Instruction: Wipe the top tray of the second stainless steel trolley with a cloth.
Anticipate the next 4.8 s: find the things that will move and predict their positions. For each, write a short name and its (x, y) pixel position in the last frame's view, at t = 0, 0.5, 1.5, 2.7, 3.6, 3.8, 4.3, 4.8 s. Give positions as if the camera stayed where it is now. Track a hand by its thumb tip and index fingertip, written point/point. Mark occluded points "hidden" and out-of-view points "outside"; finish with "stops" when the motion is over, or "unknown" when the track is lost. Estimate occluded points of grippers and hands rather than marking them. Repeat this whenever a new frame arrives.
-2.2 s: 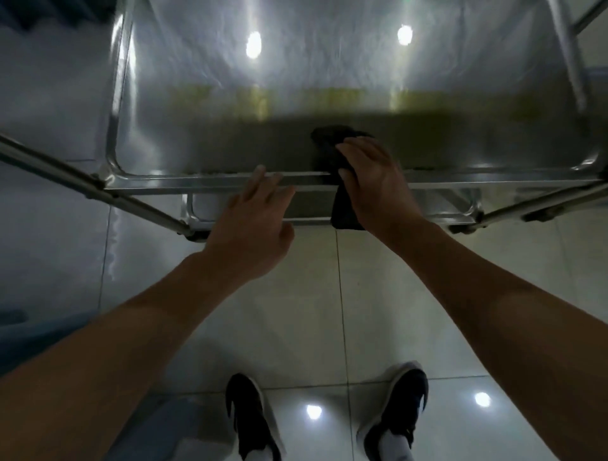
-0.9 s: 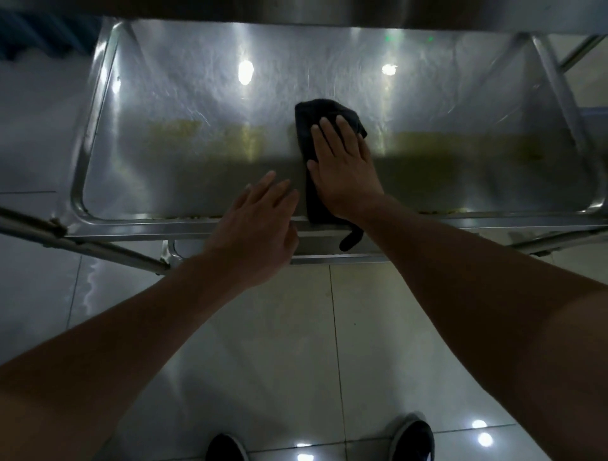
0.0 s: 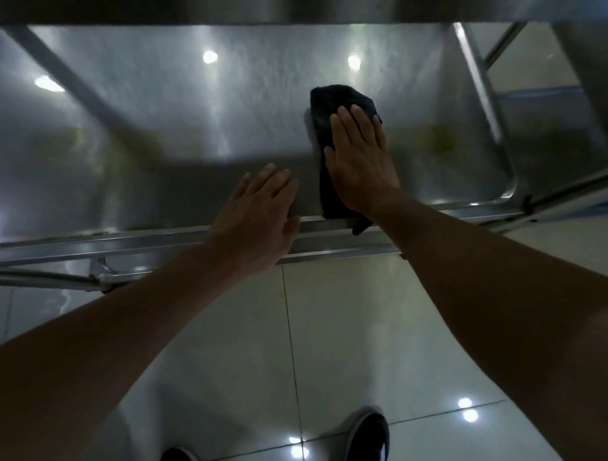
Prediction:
dark cleaning cloth: (344, 144) (445, 142) (461, 174) (171, 189) outside outside outside (61, 153)
left hand: (295, 215)/(291, 180) (405, 201)/(397, 169) (395, 225)/(386, 198) (96, 277)/(89, 234) outside outside outside outside
right hand: (330, 146)/(339, 114) (432, 144)/(442, 112) (448, 179)/(458, 146) (154, 205)/(158, 164) outside outside outside (40, 159)/(38, 122)

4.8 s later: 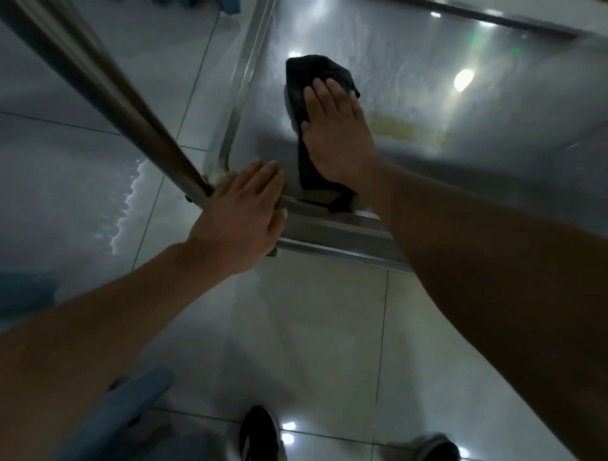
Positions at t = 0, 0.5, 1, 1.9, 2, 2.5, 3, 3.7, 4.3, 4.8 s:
dark cleaning cloth: (321, 122) (430, 144) (554, 171) outside outside outside outside (452, 201) (308, 171) (255, 146)
left hand: (281, 207)/(276, 175) (386, 214)/(382, 175) (511, 238)/(507, 200) outside outside outside (588, 287)/(565, 247) (401, 262)/(396, 216) (265, 247)/(257, 202) (241, 240)/(233, 192)
right hand: (308, 124)/(312, 88) (417, 144)/(429, 109) (542, 169)/(556, 137) outside outside outside outside (436, 212)/(446, 171) (294, 182)/(295, 141) (242, 158)/(240, 118)

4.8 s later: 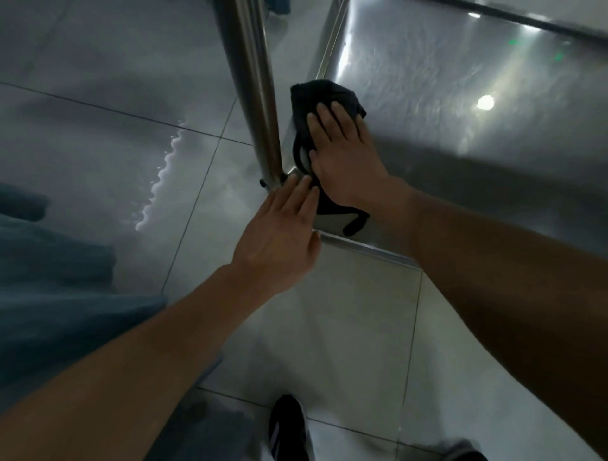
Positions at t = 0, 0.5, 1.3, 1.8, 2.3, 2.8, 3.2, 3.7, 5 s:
dark cleaning cloth: (328, 143) (366, 125) (555, 188) outside outside (544, 328) (491, 298) (450, 260) (443, 215)
left hand: (316, 229)/(311, 184) (344, 219)/(338, 174) (492, 255)/(491, 212) (545, 300)/(551, 254) (529, 332)/(532, 286) (489, 335)/(491, 294) (454, 319)/(453, 287) (422, 285)/(426, 261) (432, 248)/(431, 227)
right hand: (315, 153)/(315, 116) (352, 126)/(357, 92) (548, 183)/(556, 154) outside outside (549, 338)/(548, 314) (495, 303)/(493, 285) (451, 264)/(451, 249) (437, 213)/(444, 195)

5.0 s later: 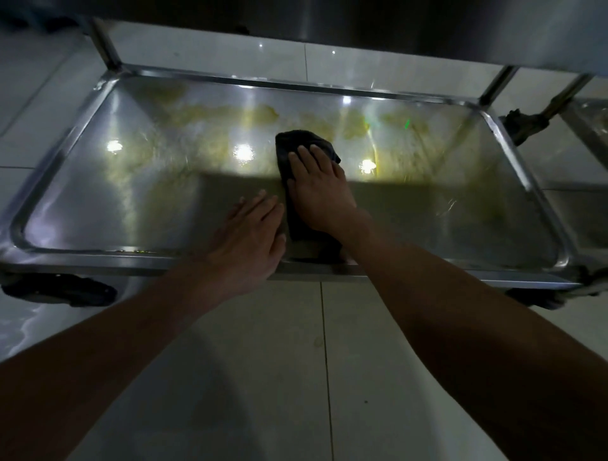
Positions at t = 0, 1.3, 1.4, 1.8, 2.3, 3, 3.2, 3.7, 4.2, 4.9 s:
dark cleaning cloth: (306, 185) (482, 184) (496, 187) (508, 203) (521, 236) (402, 234) (364, 232) (333, 234) (398, 238) (514, 247)
left hand: (284, 229)/(280, 199) (450, 225)/(445, 199) (460, 229)/(454, 202) (472, 242)/(465, 211) (443, 263)/(438, 231) (342, 271)/(340, 240) (306, 272)/(305, 237) (286, 274)/(283, 234) (336, 274)/(332, 234) (444, 256)/(433, 224)
right hand: (292, 181)/(297, 156) (474, 175)/(481, 153) (488, 177)/(494, 156) (504, 194)/(511, 174) (509, 227)/(518, 205) (385, 234)/(394, 203) (345, 235)/(353, 200) (314, 240)/(319, 199) (380, 248)/(384, 204) (499, 251)/(507, 212)

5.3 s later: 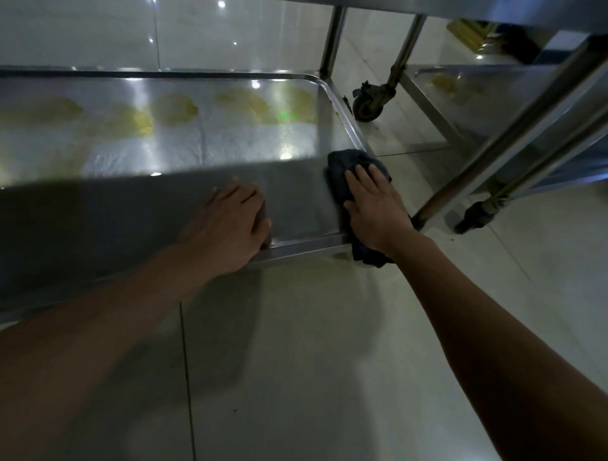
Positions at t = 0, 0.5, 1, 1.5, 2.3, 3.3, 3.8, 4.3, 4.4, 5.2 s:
dark cleaning cloth: (361, 202) (338, 155) (300, 157) (203, 182) (18, 232) outside outside outside outside (119, 175)
left hand: (268, 216)/(261, 192) (269, 206)/(266, 193) (254, 204)/(252, 187) (102, 235)/(100, 201) outside outside outside outside outside (20, 235)/(22, 208)
right hand: (348, 199)/(351, 167) (327, 149)/(330, 125) (287, 154)/(288, 127) (183, 177)/(183, 146) outside/(3, 190) outside outside outside outside (88, 172)/(101, 136)

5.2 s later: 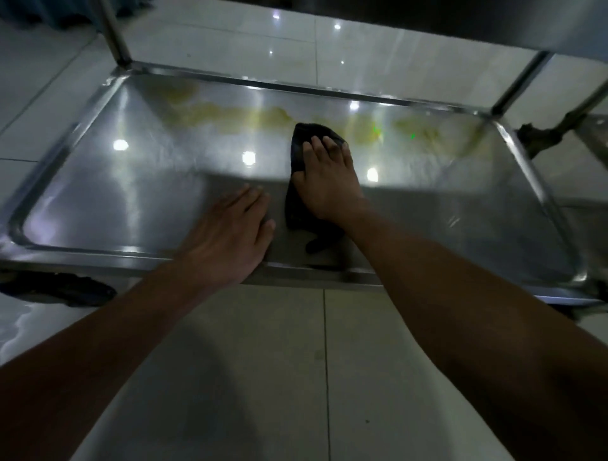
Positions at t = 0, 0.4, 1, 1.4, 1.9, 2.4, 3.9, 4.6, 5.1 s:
dark cleaning cloth: (315, 179) (391, 188) (499, 204) (520, 214) (539, 244) (509, 261) (189, 228) (87, 209) (108, 186)
left hand: (270, 217)/(263, 194) (360, 225)/(355, 196) (475, 253)/(464, 223) (498, 260)/(486, 228) (488, 275)/(474, 241) (434, 295)/(418, 257) (58, 309)/(77, 263) (34, 285)/(24, 235) (58, 257)/(51, 218)
right hand: (299, 172)/(310, 144) (379, 180)/(386, 157) (491, 195)/(501, 170) (512, 204)/(520, 179) (526, 235)/(535, 205) (491, 252)/(501, 219) (153, 234)/(157, 187) (48, 211)/(57, 167) (70, 175)/(82, 144)

